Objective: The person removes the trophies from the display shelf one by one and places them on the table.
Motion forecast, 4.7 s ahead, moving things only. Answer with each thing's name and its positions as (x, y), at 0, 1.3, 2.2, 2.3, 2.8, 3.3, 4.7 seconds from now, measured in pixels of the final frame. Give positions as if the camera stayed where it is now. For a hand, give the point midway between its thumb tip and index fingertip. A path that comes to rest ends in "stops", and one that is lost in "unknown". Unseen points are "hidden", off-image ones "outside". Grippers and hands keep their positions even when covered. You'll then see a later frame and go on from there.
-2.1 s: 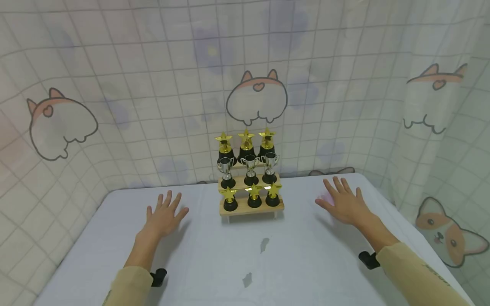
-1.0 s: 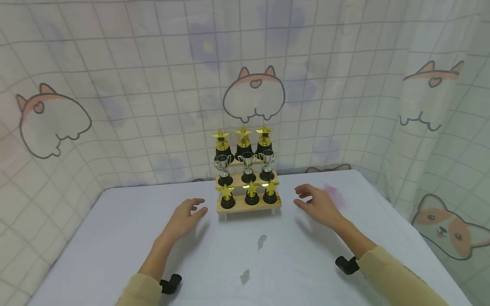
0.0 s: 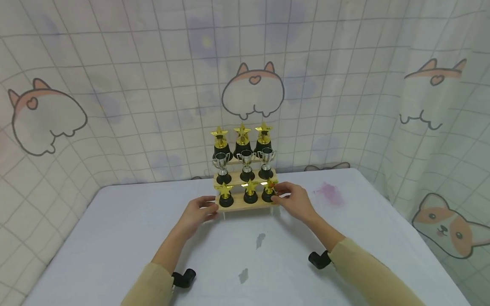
small gold star trophy: (269, 190) (270, 190) (273, 192) (275, 192) (272, 197) (261, 210) (233, 230)
right hand: (271, 191) (268, 193) (271, 192) (272, 192) (269, 199) (259, 210) (233, 230)

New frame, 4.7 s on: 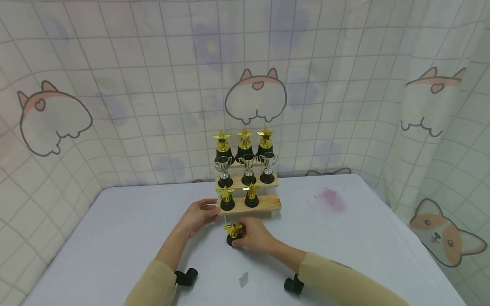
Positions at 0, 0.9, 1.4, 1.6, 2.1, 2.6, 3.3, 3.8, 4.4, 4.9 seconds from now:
small gold star trophy: (251, 196) (251, 196) (251, 196) (251, 196) (251, 196) (251, 197) (251, 197) (251, 198) (251, 202) (252, 211)
right hand: (234, 233) (230, 230) (244, 223) (250, 215) (257, 197) (254, 198) (249, 199) (250, 199) (250, 204) (250, 213)

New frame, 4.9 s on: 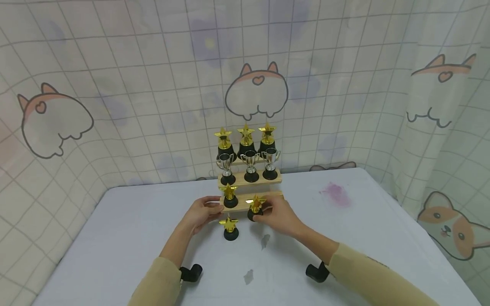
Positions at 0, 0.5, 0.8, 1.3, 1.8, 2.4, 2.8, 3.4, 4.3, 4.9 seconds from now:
small gold star trophy: (255, 208) (254, 221) (254, 224) stops
right hand: (253, 210) (252, 221) (253, 224) (253, 227) (254, 226) (258, 225) (266, 213) (252, 199) (233, 197) (230, 198)

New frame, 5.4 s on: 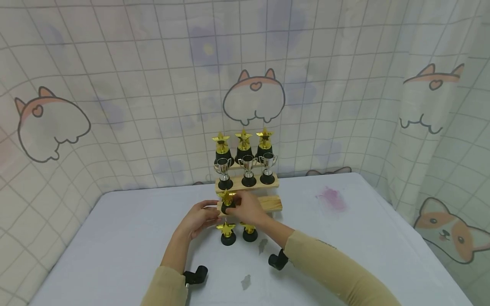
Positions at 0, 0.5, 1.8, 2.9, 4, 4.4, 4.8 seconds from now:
small gold star trophy: (227, 202) (234, 203) (260, 206) (275, 218) (271, 225) stops
right hand: (229, 203) (236, 202) (259, 207) (273, 218) (271, 225) (282, 219) (285, 204)

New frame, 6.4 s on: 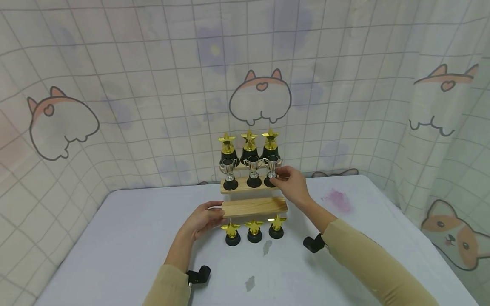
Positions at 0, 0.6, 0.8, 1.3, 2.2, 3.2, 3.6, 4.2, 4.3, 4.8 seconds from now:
silver cup trophy: (272, 172) (271, 172) (272, 172) (274, 175) (271, 188) (258, 221) (249, 238) (237, 250) (235, 252) (230, 253)
right hand: (272, 175) (269, 176) (269, 177) (271, 180) (268, 193) (256, 225) (249, 239) (237, 251) (235, 253) (230, 254)

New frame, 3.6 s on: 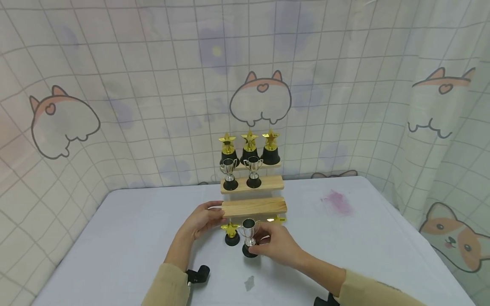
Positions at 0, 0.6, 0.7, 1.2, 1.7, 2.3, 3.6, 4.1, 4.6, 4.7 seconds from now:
silver cup trophy: (249, 238) (237, 250) (235, 252) (229, 252) (229, 245) (230, 242) stops
right hand: (249, 239) (237, 251) (235, 253) (230, 254) (230, 246) (230, 241) (240, 240) (250, 241) (256, 224) (257, 218)

